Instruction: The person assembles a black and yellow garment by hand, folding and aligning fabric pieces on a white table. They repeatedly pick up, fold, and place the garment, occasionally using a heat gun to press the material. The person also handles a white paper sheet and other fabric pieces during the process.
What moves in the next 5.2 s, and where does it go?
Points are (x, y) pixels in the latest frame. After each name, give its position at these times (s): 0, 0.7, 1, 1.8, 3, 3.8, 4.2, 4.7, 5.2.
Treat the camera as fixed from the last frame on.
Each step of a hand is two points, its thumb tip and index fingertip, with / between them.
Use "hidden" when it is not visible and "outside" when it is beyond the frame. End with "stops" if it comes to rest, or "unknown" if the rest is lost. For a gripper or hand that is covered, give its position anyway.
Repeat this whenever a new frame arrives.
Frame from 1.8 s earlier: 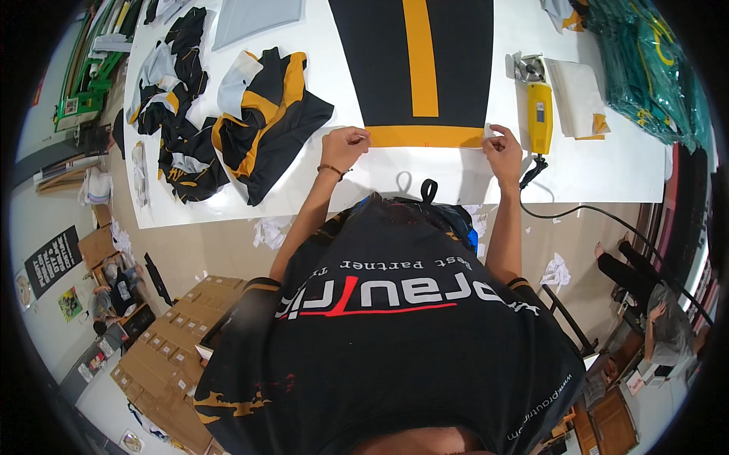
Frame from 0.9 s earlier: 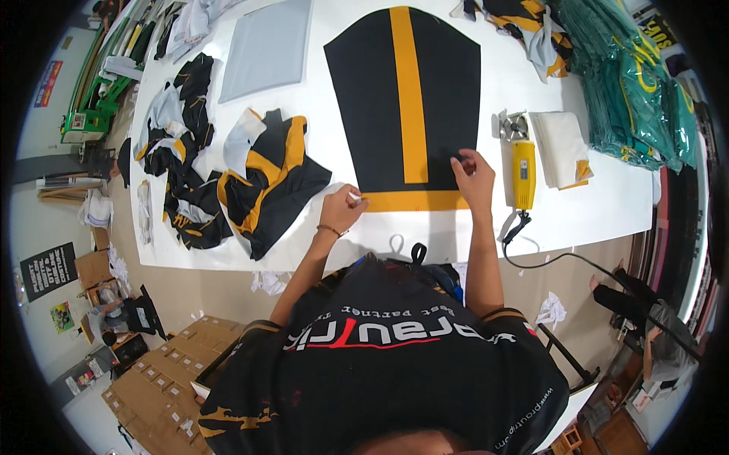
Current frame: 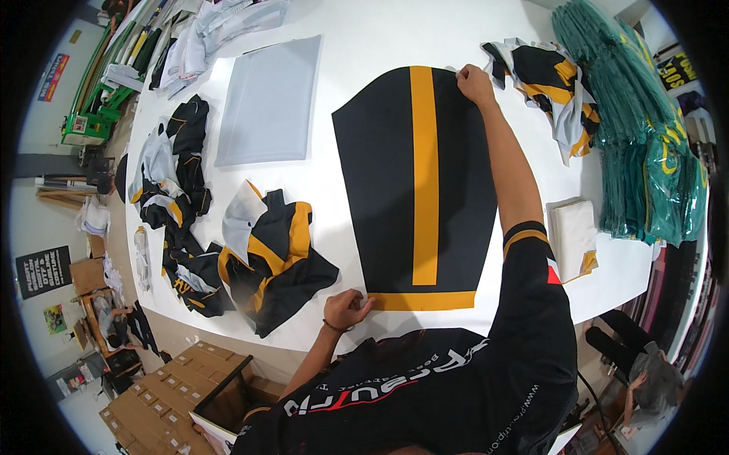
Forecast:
black sleeve panel with yellow stripe: (424, 182) (429, 173) (433, 172) (434, 178) (443, 201) (416, 420) stops
black sleeve panel with yellow stripe: (261, 237) (261, 237) (261, 237) (261, 237) (261, 237) (261, 237) (261, 237) (266, 224) (208, 318)
left hand: (373, 299)/(360, 300) (370, 298)/(359, 302) (368, 297)/(358, 302) (368, 295)/(359, 301) (369, 297)/(361, 295) (394, 286)/(395, 261) (384, 313)/(384, 300) (243, 224)/(237, 230) (182, 272)/(181, 245)
right hand: (457, 74)/(462, 73) (466, 97)/(474, 94) (465, 92)/(472, 90) (492, 119)/(500, 113) (437, 104)/(458, 91) (444, 292)/(469, 274) (444, 304)/(462, 285) (435, 298)/(444, 280) (368, 328)/(380, 289)

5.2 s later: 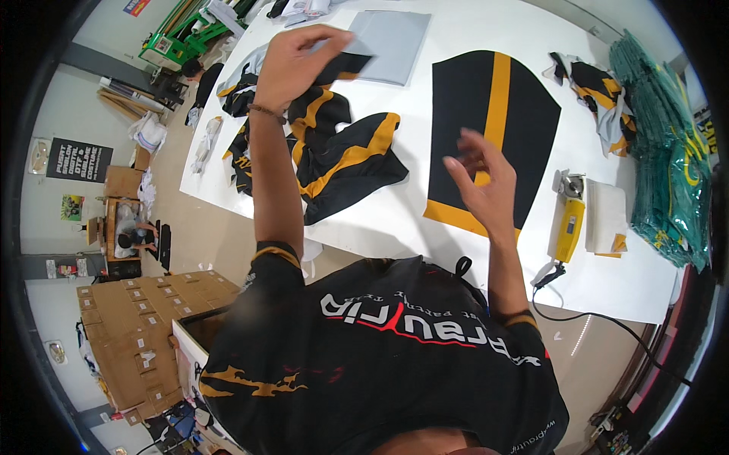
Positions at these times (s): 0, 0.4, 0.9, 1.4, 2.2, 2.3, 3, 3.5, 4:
black sleeve panel with yellow stripe: (319, 102) (443, 135) (529, 110) (511, 102) (509, 114) (501, 116) (497, 135) (498, 141) (497, 141)
left hand: (345, 40)/(345, 36) (441, 13)/(419, 13) (469, 133)/(471, 115) (451, 14)/(456, 11) (452, 156)/(463, 142) (448, 164)/(458, 147) (439, 193)/(441, 185) (432, 203)/(434, 199) (431, 207)/(430, 200)
right hand: (446, 166)/(463, 135) (493, 71)/(480, 79) (607, 83)/(596, 73) (595, 39)/(587, 37) (541, 170)/(546, 165) (528, 180)/(538, 172) (518, 222)/(521, 217) (520, 232)/(526, 227) (519, 233)/(526, 228)

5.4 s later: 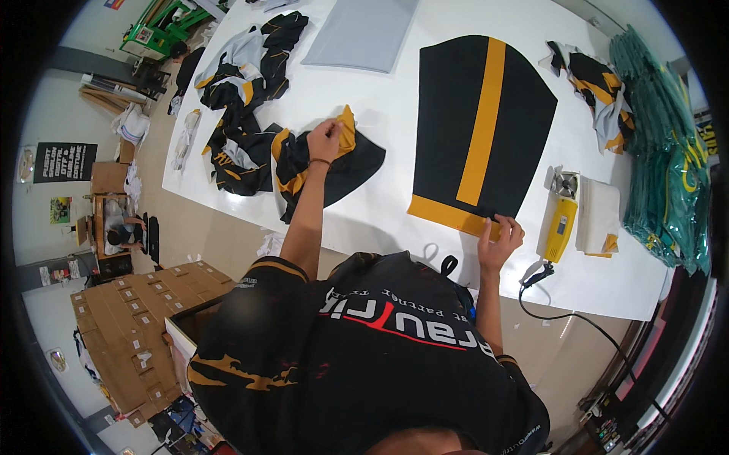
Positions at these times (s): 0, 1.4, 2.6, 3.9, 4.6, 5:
black sleeve panel with yellow stripe: (339, 162) (412, 197) (481, 294) (485, 137) (559, 107) (511, 87)
left hand: (342, 125)/(337, 123) (372, 149)/(361, 143) (443, 137)/(420, 128) (462, 63)/(481, 52) outside outside
right hand: (490, 222)/(498, 216) (483, 149)/(484, 147) (538, 181)/(545, 168) (476, 103)/(481, 85) unknown

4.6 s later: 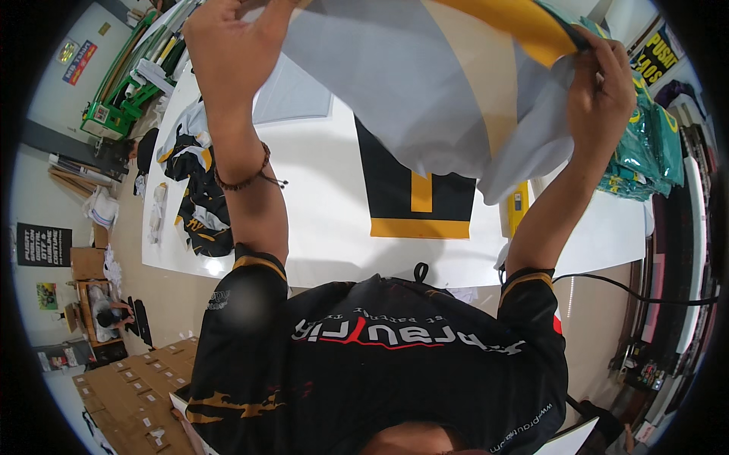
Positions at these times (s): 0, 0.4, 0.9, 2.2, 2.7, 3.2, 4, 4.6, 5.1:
black sleeve panel with yellow stripe: (439, 85) (425, 95) (442, 44) (418, 138) (421, 147) (420, 150) (419, 141) stops
left hand: outside outside (364, 21)/(366, 14) (385, 213)/(387, 205) (379, 222)/(381, 215) (380, 233)/(380, 227) (359, 195)/(352, 193) (363, 199)/(354, 194) (367, 199)/(361, 196)
right hand: (578, 48)/(576, 29) (503, 12)/(496, 11) (544, 50)/(537, 38) (466, 206)/(468, 201) (468, 216)/(470, 211) (469, 226)/(471, 219) (432, 105)/(439, 101) (452, 121)/(463, 116) (441, 214)/(446, 205)

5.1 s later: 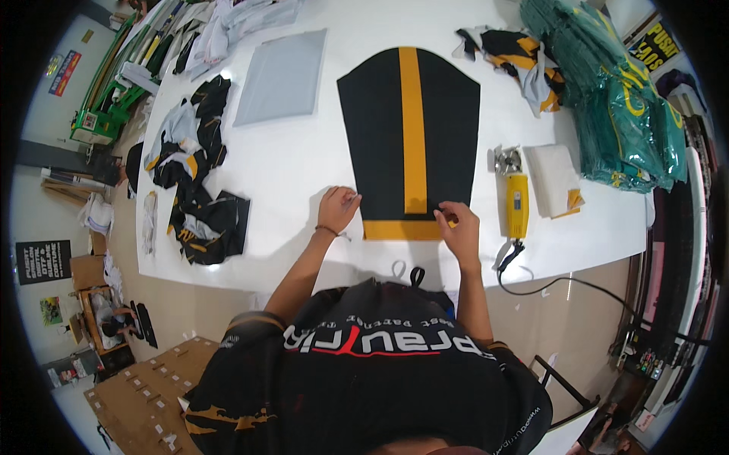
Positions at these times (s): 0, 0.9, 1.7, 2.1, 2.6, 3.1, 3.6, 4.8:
black sleeve panel with yellow stripe: (413, 136) (414, 141) (411, 187) (405, 154) (408, 155) (409, 159) (406, 159) (368, 157)
left hand: (359, 200)/(354, 196) (366, 225)/(374, 219) (356, 185)/(358, 177) (359, 125)/(347, 108) (351, 190)/(341, 175) (363, 120)/(355, 113) (330, 146)/(323, 136) (264, 204)/(255, 209)
right hand: (437, 216)/(442, 206) (457, 226)/(454, 218) (478, 177)/(473, 168) (453, 125)/(462, 111) (460, 179)/(469, 174) (449, 115)/(455, 107) (457, 173)/(478, 165) (357, 201)/(345, 186)

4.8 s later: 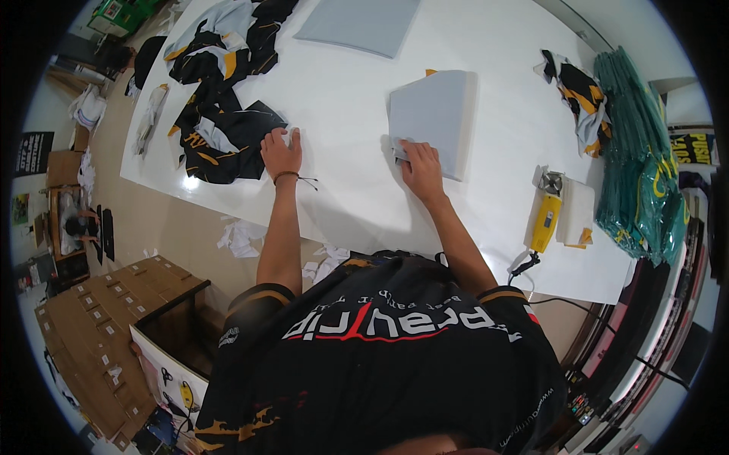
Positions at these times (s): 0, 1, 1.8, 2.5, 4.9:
black sleeve panel with yellow stripe: (433, 123) (443, 127) (438, 122) outside (368, 7)
right hand: (406, 162)/(403, 142) (468, 162)/(462, 159) (462, 145)/(455, 139) outside unknown

